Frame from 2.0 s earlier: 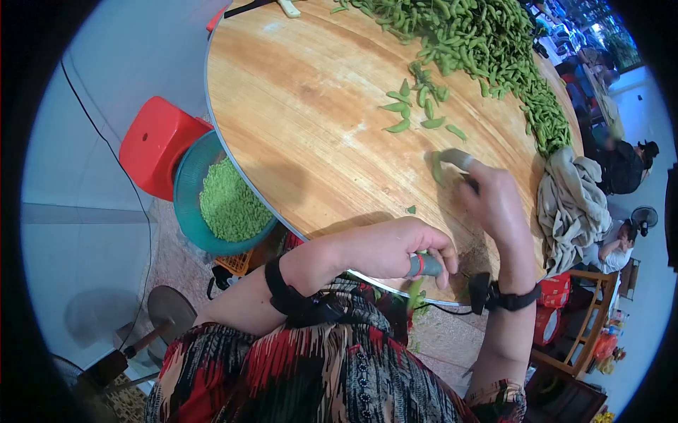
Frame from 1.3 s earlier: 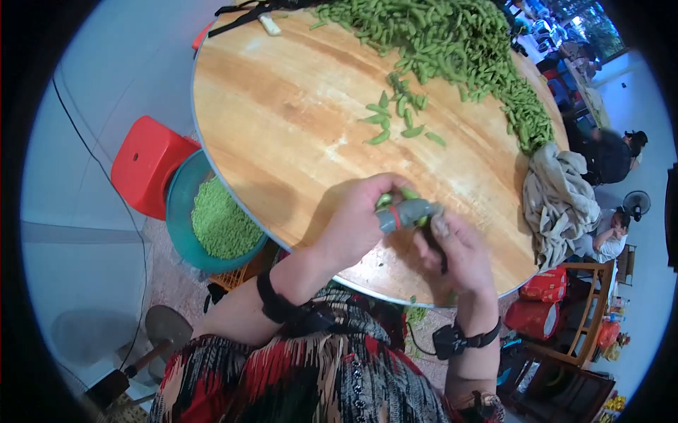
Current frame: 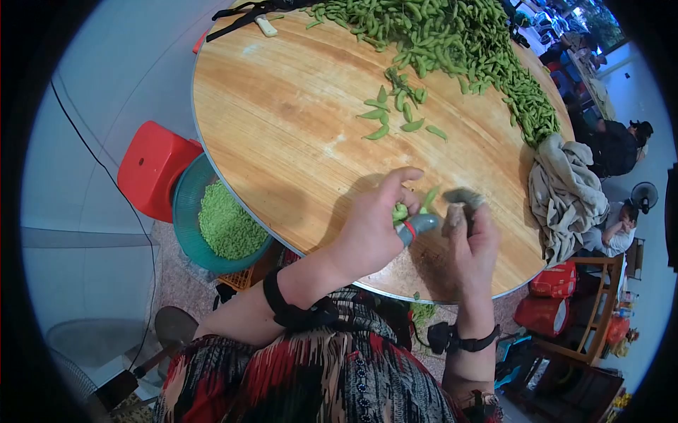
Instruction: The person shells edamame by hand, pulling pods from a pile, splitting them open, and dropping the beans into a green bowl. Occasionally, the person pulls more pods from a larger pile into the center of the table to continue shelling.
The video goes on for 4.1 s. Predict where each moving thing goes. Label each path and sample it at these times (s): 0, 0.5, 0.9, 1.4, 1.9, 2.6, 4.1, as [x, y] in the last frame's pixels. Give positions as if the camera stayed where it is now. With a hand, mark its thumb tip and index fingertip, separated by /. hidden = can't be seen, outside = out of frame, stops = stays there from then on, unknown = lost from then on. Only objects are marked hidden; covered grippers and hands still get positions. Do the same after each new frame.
green edamame pod: [429, 199] [419, 217] [417, 194] [421, 197] [426, 193] [377, 284] hidden
heap of green edamame pods: [434, 49] [434, 49] [434, 49] [434, 49] [434, 49] [434, 49] [432, 95]
handful of shelled green beans: [399, 213] [394, 207] [389, 202] [390, 207] [395, 206] hidden hidden
left hand: [422, 217]/[422, 177] [419, 210]/[434, 195] [417, 204]/[425, 202] [426, 212]/[422, 219] [424, 218]/[421, 208] [214, 197]/[217, 182] [397, 62]/[408, 46]
right hand: [446, 209]/[441, 210] [428, 221]/[427, 213] [424, 218]/[424, 211] [430, 223]/[416, 230] [435, 219]/[426, 216] [432, 256]/[429, 242] [469, 97]/[472, 81]

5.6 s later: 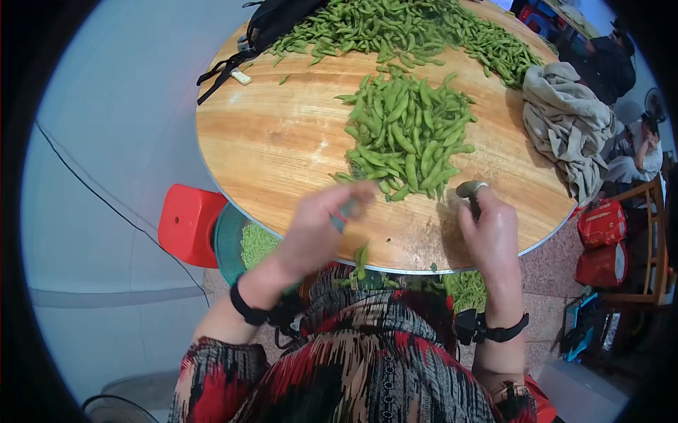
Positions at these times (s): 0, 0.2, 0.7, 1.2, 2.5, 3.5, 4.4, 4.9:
green edamame pod: hidden [446, 189] [426, 209] [417, 215] [427, 239] hidden hidden hidden
green edamame pod: hidden hidden hidden hidden [408, 207] [411, 208] [428, 199] [418, 206]
left hand: [354, 211]/[374, 191] [408, 249]/[422, 227] [418, 199]/[419, 193] [419, 206]/[411, 205] [420, 251]/[437, 207] [371, 203]/[381, 203] [422, 196]/[418, 205] [430, 219]/[426, 210]
right hand: [461, 204]/[468, 190] [456, 199]/[467, 199] [445, 212]/[432, 228] [430, 218]/[421, 234] [432, 225]/[433, 208] [428, 228]/[431, 213] [448, 200]/[433, 213] [434, 221]/[427, 227]

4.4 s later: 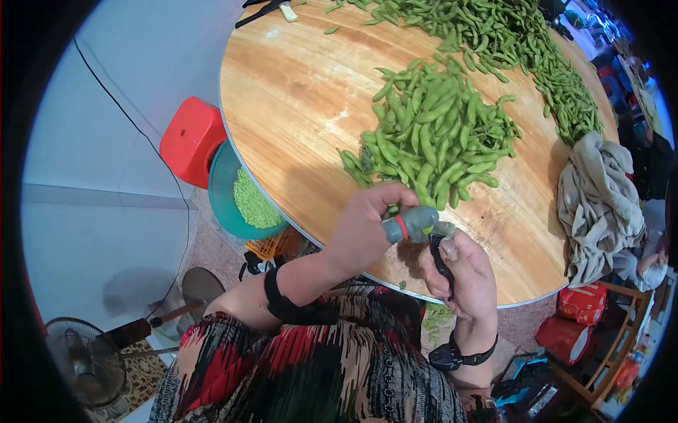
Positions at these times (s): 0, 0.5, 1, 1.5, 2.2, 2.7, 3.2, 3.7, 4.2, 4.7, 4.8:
green edamame pod: [427, 224] [413, 227] [415, 226] hidden hidden hidden hidden hidden hidden hidden hidden
green edamame pod: hidden hidden hidden [427, 254] [427, 259] [416, 252] [408, 270] [459, 285] stops
green edamame pod: hidden hidden hidden hidden [370, 212] [370, 212] [370, 212] [368, 216] [398, 244] [392, 258] [390, 255]
left hand: [422, 217]/[414, 224] [418, 248]/[419, 235] [397, 245]/[419, 218] [407, 249]/[431, 228] [408, 268]/[414, 255] [401, 248]/[411, 236] [368, 256]/[390, 249] [213, 174]/[224, 151] [400, 237]/[409, 230] [394, 248]/[401, 250] [394, 246]/[400, 249]
right hand: [446, 236]/[425, 242] [422, 250]/[412, 252] [413, 240]/[418, 235] [425, 257]/[419, 260] [438, 249]/[426, 251] [435, 246]/[429, 252] [420, 268]/[414, 271] [390, 233]/[404, 225] [412, 257]/[404, 265] [414, 257]/[398, 270] [408, 257]/[394, 269]

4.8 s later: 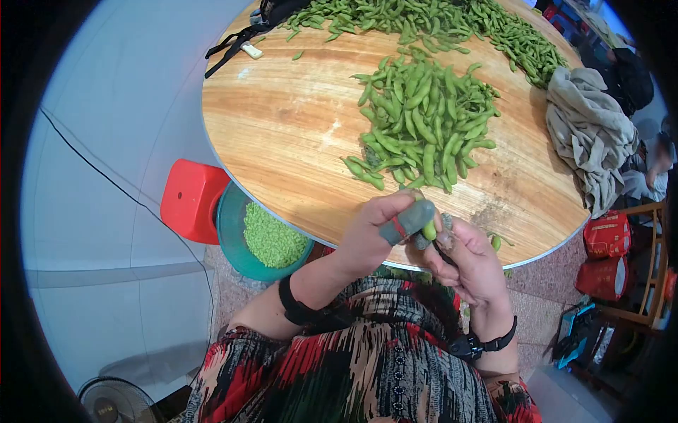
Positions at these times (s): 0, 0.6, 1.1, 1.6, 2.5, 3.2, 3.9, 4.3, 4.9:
green edamame pod: [427, 224] [332, 201] [404, 320] hidden hidden hidden hidden hidden hidden
green edamame pod: hidden hidden hidden [430, 200] [426, 247] [424, 220] [426, 208] [428, 223] hidden
left hand: [424, 223]/[431, 226] [332, 197]/[343, 187] [407, 299]/[437, 286] [388, 196]/[399, 175] [437, 241]/[425, 235] [426, 239]/[426, 214] [415, 206]/[425, 191] [414, 216]/[418, 181] [415, 225]/[422, 191]
right hand: [440, 230]/[431, 246] [380, 190]/[382, 184] [449, 204]/[451, 189] [435, 210]/[445, 204] [443, 240]/[434, 252] [440, 226]/[431, 231] [442, 209]/[436, 222] [431, 199]/[430, 192] [433, 188]/[430, 188]

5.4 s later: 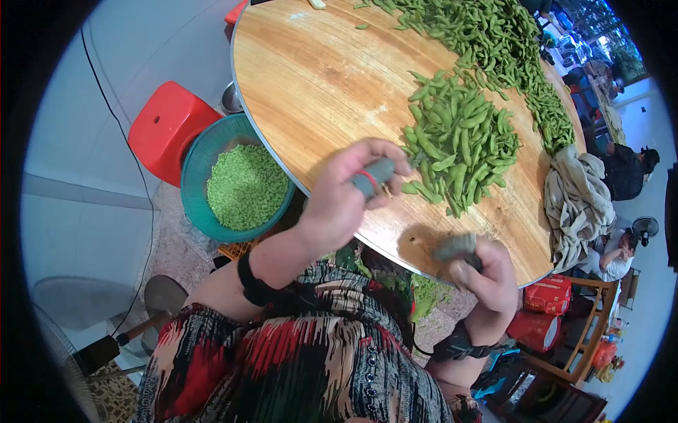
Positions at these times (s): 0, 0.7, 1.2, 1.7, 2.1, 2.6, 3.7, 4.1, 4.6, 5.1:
green edamame pod: hidden [435, 246] [442, 248] [440, 224] [419, 274] hidden hidden hidden hidden hidden
green edamame pod: hidden [435, 201] [435, 201] [435, 201] [435, 201] hidden [460, 230] [462, 232] [452, 221] hidden
handful of shelled green beans: hidden [411, 220] [410, 228] [408, 220] hidden hidden hidden hidden [434, 222] hidden
left hand: [388, 163]/[401, 159] [438, 239]/[445, 231] [435, 239]/[438, 234] [427, 234]/[436, 221] [415, 259]/[438, 255] [426, 206]/[435, 193] [449, 228]/[449, 220] [456, 227]/[453, 234] [450, 232]/[450, 222] [455, 222]/[461, 218]
right hand: [453, 262]/[447, 247] [447, 240]/[430, 244] [450, 250]/[436, 256] [446, 232]/[436, 230] [441, 220]/[449, 212] [451, 233]/[455, 229] [467, 241]/[454, 246] [457, 241]/[443, 237] [459, 238]/[453, 240] [447, 242]/[452, 243]

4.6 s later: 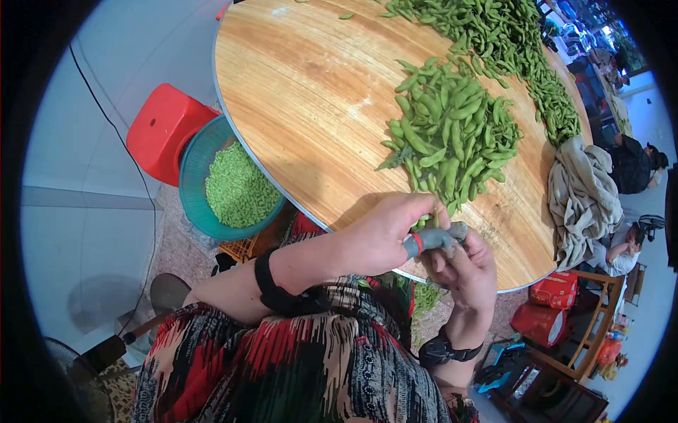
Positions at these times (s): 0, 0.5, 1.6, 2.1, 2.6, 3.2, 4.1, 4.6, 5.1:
green edamame pod: hidden hidden hidden [467, 227] [467, 227] [450, 241] [445, 243] [453, 230] hidden
handful of shelled green beans: [420, 223] hidden hidden hidden hidden [427, 239] [416, 238] [430, 233] hidden
left hand: [437, 234]/[437, 224] [442, 224]/[450, 219] [434, 252]/[438, 238] [447, 273]/[452, 265] [449, 256]/[457, 242] [449, 259]/[459, 245] [443, 245]/[446, 239] [455, 253]/[459, 242] [440, 265]/[473, 226]
right hand: [448, 241]/[442, 243] [435, 244]/[440, 246] [469, 234]/[475, 223] [459, 268]/[458, 271] [471, 241]/[476, 238] [462, 257]/[453, 260] [460, 263]/[443, 269] [458, 254]/[450, 249] [459, 248]/[468, 228]

